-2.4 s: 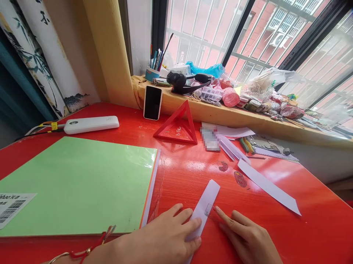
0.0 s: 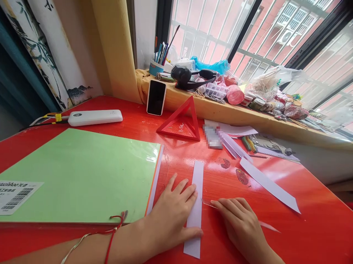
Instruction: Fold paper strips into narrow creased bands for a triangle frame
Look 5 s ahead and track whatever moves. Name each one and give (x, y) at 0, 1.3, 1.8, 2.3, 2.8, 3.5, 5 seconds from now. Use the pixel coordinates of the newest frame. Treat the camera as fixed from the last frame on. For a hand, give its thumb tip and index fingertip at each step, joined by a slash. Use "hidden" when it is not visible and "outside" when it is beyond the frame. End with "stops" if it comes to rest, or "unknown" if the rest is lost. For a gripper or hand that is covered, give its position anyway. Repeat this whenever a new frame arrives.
clear plastic ruler: (238, 215) (250, 244) (247, 244) (246, 253) (240, 255) (253, 197) (253, 197)
left hand: (204, 234)/(199, 195) outside/(199, 194) outside/(198, 193) outside/(198, 193) outside/(200, 193) (183, 219)/(186, 219) (181, 203)/(190, 199)
right hand: (229, 208)/(211, 203) (240, 244)/(212, 221) (237, 234)/(216, 222) (230, 262)/(213, 243) outside/(217, 261) (206, 199)/(192, 188) (214, 208)/(201, 198)

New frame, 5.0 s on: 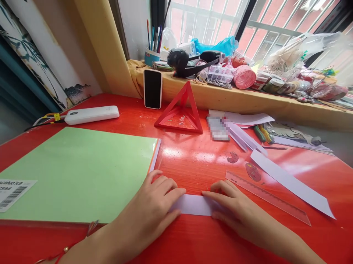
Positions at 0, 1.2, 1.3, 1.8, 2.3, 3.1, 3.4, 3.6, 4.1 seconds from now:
folded lavender paper strip: (194, 205) (197, 202) (209, 208) (220, 227) (224, 223) (221, 218) (219, 216) (217, 214) (215, 214)
left hand: (177, 203)/(187, 198) (187, 204)/(182, 212) (189, 216)/(192, 222) (184, 231)/(188, 242) (187, 240)/(185, 257) (180, 223)/(187, 246) unknown
right hand: (217, 209)/(200, 198) (221, 205)/(207, 195) (223, 216)/(204, 207) (230, 250)/(213, 243) (220, 246)/(216, 253) (220, 230)/(226, 235) (217, 226)/(224, 230) (216, 224)/(224, 227) (217, 223)/(223, 227)

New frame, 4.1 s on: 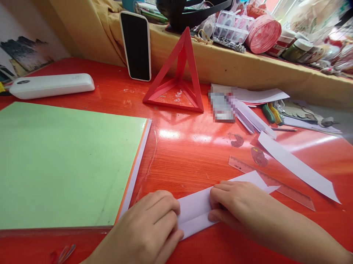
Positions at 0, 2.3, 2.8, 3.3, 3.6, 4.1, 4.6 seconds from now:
folded lavender paper strip: (215, 205) (218, 204) (217, 204) (218, 200) (220, 198) (219, 199) (218, 201)
right hand: (215, 210)/(222, 216) (252, 194)/(268, 205) (253, 194)/(266, 203) (255, 193)/(267, 200) (253, 190)/(267, 192) (254, 222)/(239, 207) (238, 239)/(221, 219)

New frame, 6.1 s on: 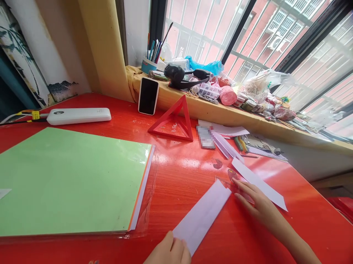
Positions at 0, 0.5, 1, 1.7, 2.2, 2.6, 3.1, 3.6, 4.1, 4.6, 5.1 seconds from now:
folded lavender paper strip: (202, 212) (199, 204) (197, 206) (196, 206) (198, 207) (202, 212) (201, 211) (201, 212) (200, 212) (198, 222) (202, 222)
clear plastic ruler: (243, 194) (244, 194) (246, 228) (246, 242) outside (249, 251) (242, 219) (241, 195) (240, 186) (238, 184) (238, 184)
right hand: (237, 193)/(231, 181) (234, 188)/(227, 184) (224, 227)/(213, 209) (217, 235)/(207, 224) outside/(208, 255) (217, 242)/(214, 231) (215, 212)/(213, 209) (214, 185)/(215, 183) (215, 169)/(218, 169) (222, 193)/(216, 180) (241, 245)/(236, 250)

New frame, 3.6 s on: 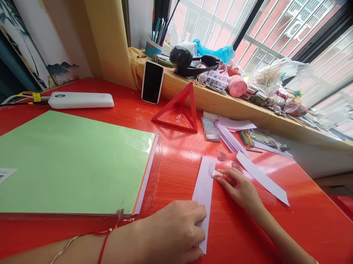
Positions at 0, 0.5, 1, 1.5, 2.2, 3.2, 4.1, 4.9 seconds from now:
folded lavender paper strip: (203, 201) (202, 201) (199, 210) (204, 211) (210, 218) (220, 224) (217, 232) (214, 225)
clear plastic ruler: (244, 187) (243, 179) (242, 177) stops
left hand: (199, 250)/(190, 243) (198, 250)/(189, 245) (202, 259)/outside (212, 240)/(209, 243) (195, 221)/(191, 236) (184, 228)/(180, 237) unknown
right hand: (217, 176)/(217, 175) (219, 161)/(221, 161) (225, 185)/(220, 172) (242, 234)/(237, 238) (255, 225)/(236, 213) (214, 228)/(218, 234) (221, 241)/(223, 253) (218, 226)/(222, 236)

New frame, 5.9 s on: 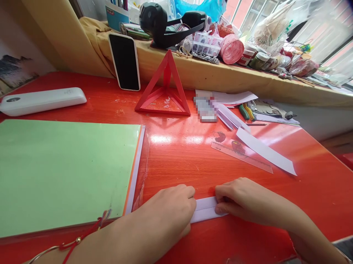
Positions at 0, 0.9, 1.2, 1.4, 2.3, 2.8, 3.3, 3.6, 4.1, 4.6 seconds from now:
folded lavender paper strip: (208, 208) (214, 207) (218, 205) (221, 203) (221, 203) (221, 202) (225, 201) stops
left hand: (177, 213)/(183, 224) (195, 221)/(203, 223) (210, 239)/(215, 217) (207, 237)/(215, 216) (213, 255)/(216, 219) (222, 247)/(221, 216) (225, 248)/(230, 211) (226, 247)/(232, 211) (225, 248)/(231, 212) (229, 253)/(230, 212)
right hand: (219, 203)/(226, 210) (221, 204)/(227, 210) (221, 204)/(227, 209) (240, 199)/(242, 206) (249, 192)/(253, 200) (248, 191)/(256, 201) (252, 192)/(253, 197) (258, 190)/(257, 195) (260, 190)/(264, 199) (257, 236)/(238, 216)

